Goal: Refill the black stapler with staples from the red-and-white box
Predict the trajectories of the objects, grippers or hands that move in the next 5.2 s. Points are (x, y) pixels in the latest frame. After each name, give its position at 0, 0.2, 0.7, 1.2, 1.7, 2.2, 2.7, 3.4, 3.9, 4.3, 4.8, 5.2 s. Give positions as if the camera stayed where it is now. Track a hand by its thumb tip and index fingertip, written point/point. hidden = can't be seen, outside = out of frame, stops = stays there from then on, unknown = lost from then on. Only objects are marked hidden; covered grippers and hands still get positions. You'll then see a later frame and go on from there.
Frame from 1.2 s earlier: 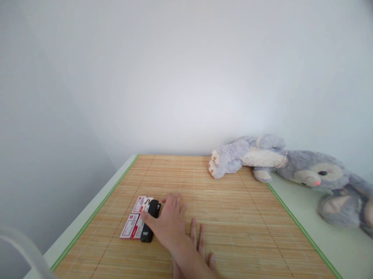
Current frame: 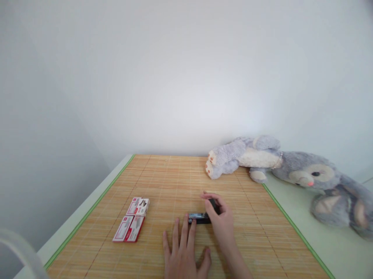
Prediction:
black stapler: (204, 216) (214, 216) stops
flat red-and-white staple box: (135, 229) (135, 229) (135, 229) (176, 244) (212, 241) (208, 242) (199, 244) (201, 245) (205, 244) (205, 243) (204, 244) (208, 243)
silver strip of staples: hidden hidden hidden hidden hidden hidden hidden hidden hidden hidden (209, 241) (216, 241)
left hand: (202, 248)/(196, 221) (200, 247)/(195, 221) (170, 242)/(166, 221) (172, 254)/(174, 239) (201, 254)/(203, 236) (195, 256)/(198, 235) (195, 255)/(199, 240) (198, 259)/(201, 239) (195, 255)/(199, 240) stops
right hand: (206, 201)/(204, 198) (238, 201)/(230, 195) (258, 221)/(250, 211) (220, 246)/(212, 245) (220, 235)/(221, 251) (217, 239)/(215, 242) (209, 239)/(207, 244) (209, 241)/(207, 245) (211, 240)/(210, 244) (212, 238)/(213, 243) (211, 240)/(211, 244) (221, 240)/(221, 245)

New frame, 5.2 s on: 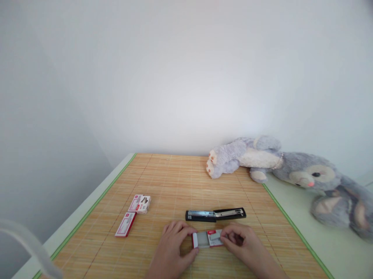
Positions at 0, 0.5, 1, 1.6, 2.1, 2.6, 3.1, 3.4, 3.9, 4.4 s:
black stapler: (214, 215) (214, 215) (214, 215) (214, 215) (215, 224) (215, 225) (216, 224) (219, 224) (207, 222) (202, 223)
silver strip of staples: (216, 236) (210, 239) (210, 239) (202, 241) (202, 223) (200, 224) (201, 223) (201, 223) (201, 223) hidden
left hand: (195, 250)/(198, 236) (196, 252)/(201, 236) (199, 255)/(204, 237) (191, 226)/(193, 213) (194, 235)/(195, 224) stops
right hand: (220, 237)/(220, 241) (226, 247)/(220, 235) (220, 250)/(216, 245) (205, 242)/(200, 243) (205, 225)/(202, 227) (208, 225)/(207, 224) (213, 232)/(209, 224) (242, 228)/(237, 219) (214, 223)/(213, 215) (203, 228)/(203, 223)

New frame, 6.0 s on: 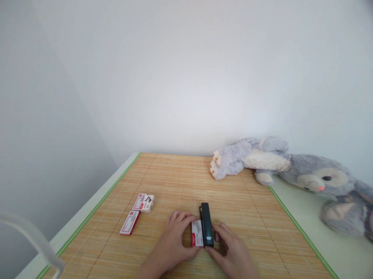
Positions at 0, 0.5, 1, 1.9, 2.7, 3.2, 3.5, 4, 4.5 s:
white box with red border: (130, 222) (129, 223) (177, 230) (200, 234) (198, 234) (198, 234) hidden hidden hidden
white box with red border: (139, 201) (139, 201) (139, 201) (139, 201) (139, 203) (186, 229) (199, 232) stops
small white box with black picture: (148, 203) (148, 203) (148, 203) (148, 203) (148, 203) (148, 203) (148, 203) (154, 203) (195, 209)
left hand: (197, 248)/(201, 223) (136, 224)/(131, 214) (177, 238)/(175, 215) (201, 251)/(205, 224) (137, 211)/(143, 192) (180, 241)/(185, 213) (196, 250)/(204, 218) (154, 198)/(153, 195) (195, 206)/(194, 206)
right hand: (212, 247)/(207, 228) (212, 247)/(209, 223) (212, 246)/(208, 223) (213, 248)/(207, 222) (214, 249)/(208, 222) (214, 250)/(207, 220) (213, 250)/(206, 221) (208, 254)/(208, 218) (206, 249)/(207, 219)

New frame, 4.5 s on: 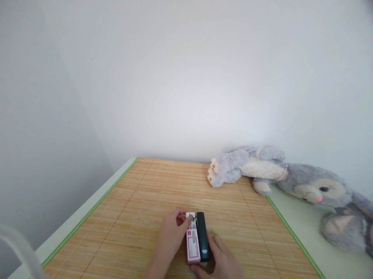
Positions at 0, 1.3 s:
black stapler: (203, 236) (263, 232)
white box with red border: (193, 245) (257, 240)
small white box with black picture: (191, 219) (247, 217)
left hand: (191, 216)/(190, 215) (250, 237)/(235, 213)
right hand: (201, 264)/(202, 230) (271, 263)/(257, 234)

